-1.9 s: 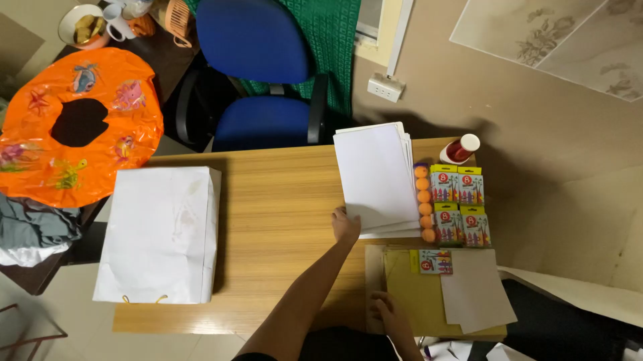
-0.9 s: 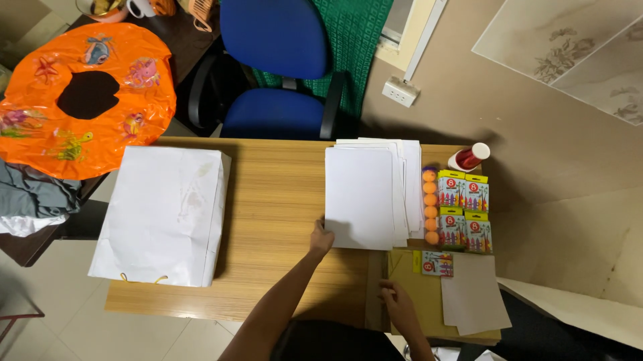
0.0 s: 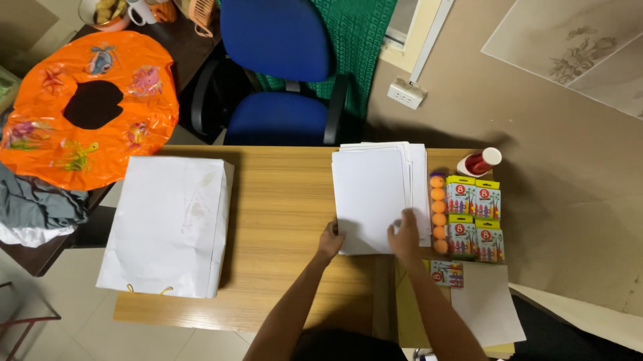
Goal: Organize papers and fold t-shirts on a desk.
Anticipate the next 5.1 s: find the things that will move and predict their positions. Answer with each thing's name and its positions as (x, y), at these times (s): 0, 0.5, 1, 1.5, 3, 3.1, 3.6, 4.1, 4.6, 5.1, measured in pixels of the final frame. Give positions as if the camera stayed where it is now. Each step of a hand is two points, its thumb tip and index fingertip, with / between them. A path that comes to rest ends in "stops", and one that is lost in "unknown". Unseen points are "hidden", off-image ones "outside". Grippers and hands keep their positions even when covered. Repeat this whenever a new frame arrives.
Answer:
stack of white paper sheets: (369, 201) (363, 203) (363, 205) (357, 221) (324, 256) (329, 274) (320, 251) (321, 266) (266, 255) (248, 299)
left hand: (346, 231)/(340, 220) (337, 237)/(330, 228) (338, 241)/(330, 225) (324, 241)/(315, 230) (286, 265)/(279, 252) (286, 267)/(281, 258) (285, 276)/(281, 258) (287, 296)/(279, 278) (149, 301)/(158, 287) (120, 261)/(135, 254)
right hand: (392, 224)/(406, 208) (396, 218)/(403, 206) (398, 213)/(403, 208) (374, 240)/(379, 227) (351, 269)/(348, 263) (352, 270)/(350, 264) (352, 271)/(354, 264) (324, 314)/(317, 320) (257, 321)/(267, 310) (246, 360)/(256, 341)

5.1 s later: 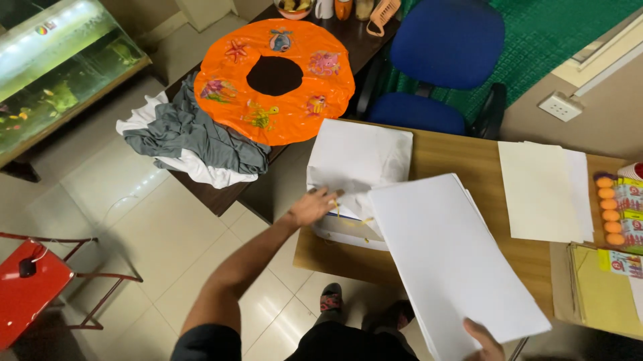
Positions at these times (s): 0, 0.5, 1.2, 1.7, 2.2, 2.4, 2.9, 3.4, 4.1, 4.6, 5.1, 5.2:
stack of white paper sheets: (454, 263) (436, 233) (404, 184) (388, 174) hidden hidden hidden hidden hidden hidden hidden hidden
cream folder with bundle of papers: (545, 192) (545, 192) (545, 192) (545, 192) (545, 192) (545, 192) (545, 192) (528, 195) (483, 213) (490, 219) (495, 227) (499, 231)
white paper bag with yellow handles: (357, 180) (392, 177) (394, 181) (385, 180) (368, 193) stops
left hand: (323, 210)/(334, 207) (351, 155)/(392, 143) (354, 150)/(397, 140) (345, 153)/(381, 139) (375, 296)/(389, 293) (400, 299)/(410, 296) (457, 246)/(457, 241) (491, 221)/(474, 213) (443, 241)/(438, 227) (481, 242)/(466, 232) (478, 252)/(465, 237) (483, 249)/(466, 235)

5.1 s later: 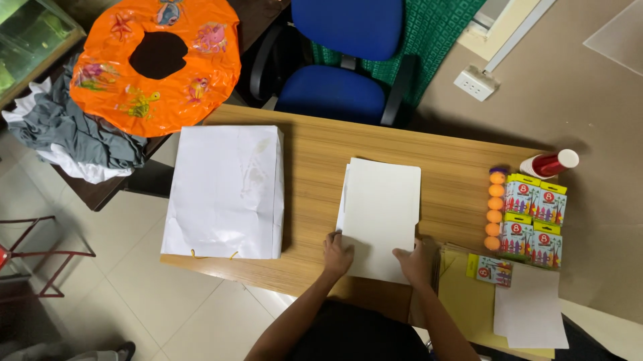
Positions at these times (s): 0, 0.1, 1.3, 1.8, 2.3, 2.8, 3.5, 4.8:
cream folder with bundle of papers: (380, 220) (382, 224) (388, 226) (374, 230) (382, 233) (382, 228) (377, 233) (394, 267)
left hand: (351, 249)/(342, 232) (354, 246)/(341, 231) (360, 258)/(359, 236) (353, 235)/(338, 225) (373, 254)/(362, 229) (361, 234)/(341, 220) (361, 241)/(349, 230) (334, 254)/(335, 236)
right hand: (393, 248)/(412, 236) (393, 253)/(411, 244) (394, 261)/(402, 258) (394, 262)/(405, 251) (399, 267)/(409, 261) (393, 262)/(404, 258) (399, 262)/(407, 249) (426, 256)/(432, 243)

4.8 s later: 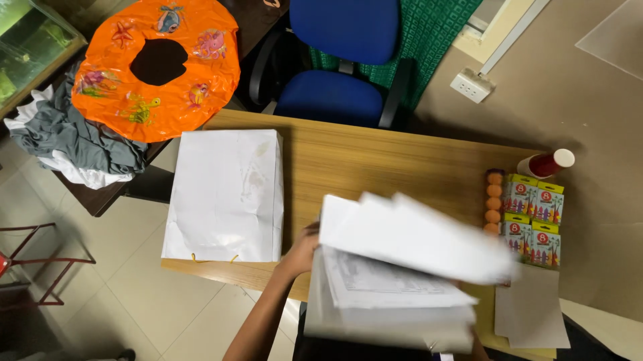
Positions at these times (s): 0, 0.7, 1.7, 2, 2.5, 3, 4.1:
cream folder with bundle of papers: (397, 271) (379, 245) (389, 234) (356, 270) (371, 246) (365, 234) (376, 244)
left hand: (337, 258)/(339, 239) (340, 240)/(337, 224) (340, 237)/(336, 222) (337, 230)/(335, 212) (289, 256)/(313, 260) (312, 270)/(311, 268) (342, 253)/(326, 238)
right hand: (427, 260)/(433, 247) (407, 253)/(407, 246) (399, 253)/(403, 248) (403, 259)/(401, 253) (400, 258)/(392, 249) (407, 209)/(426, 182) (400, 258)/(403, 242)

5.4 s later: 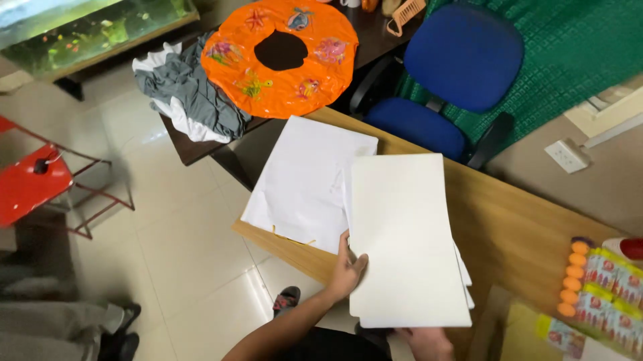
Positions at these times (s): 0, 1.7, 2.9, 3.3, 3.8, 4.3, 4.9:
cream folder with bundle of papers: (406, 241) hidden (371, 261) (341, 229) (318, 177) (294, 185) hidden
white paper bag with yellow handles: (306, 183) (315, 166) (305, 174) (301, 175) (317, 178) (315, 189) (315, 190)
left hand: (368, 258)/(357, 231) (286, 176)/(304, 179) (269, 149)/(310, 158) (278, 149)/(320, 157) (273, 136)/(315, 140) (268, 166)/(298, 167) (254, 253)/(252, 236)

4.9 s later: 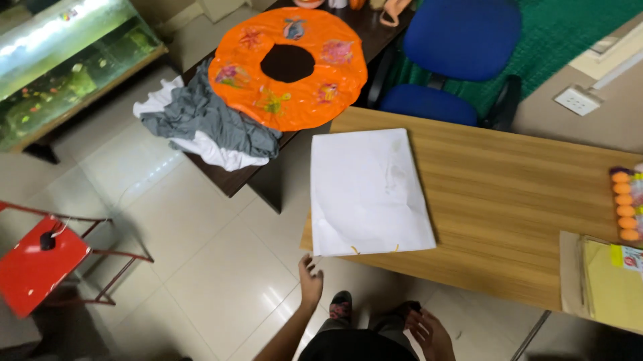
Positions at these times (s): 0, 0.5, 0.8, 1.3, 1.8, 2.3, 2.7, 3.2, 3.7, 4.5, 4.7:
white paper bag with yellow handles: (369, 193) (381, 201) (388, 204) (394, 211) (393, 214) (392, 203) (385, 196) (402, 173) (373, 186) (383, 226) (387, 225)
left hand: (324, 271)/(316, 254) (374, 283)/(370, 283) (418, 322)/(423, 318) (328, 193)/(319, 183) (335, 184)/(321, 185) (332, 184)/(322, 181) (327, 181)/(319, 179) (353, 211)/(353, 196) (369, 125)/(379, 122) (353, 166)/(365, 175) (345, 186)/(352, 178)
right hand: (426, 313)/(421, 309) (394, 301)/(392, 297) (433, 336)/(428, 329) (448, 264)/(439, 264) (430, 260)/(426, 258) (468, 253)/(455, 243) (465, 225)/(468, 219) (417, 151)/(418, 144) (394, 239)/(390, 226) (401, 284)/(413, 272) (402, 283)/(413, 272)

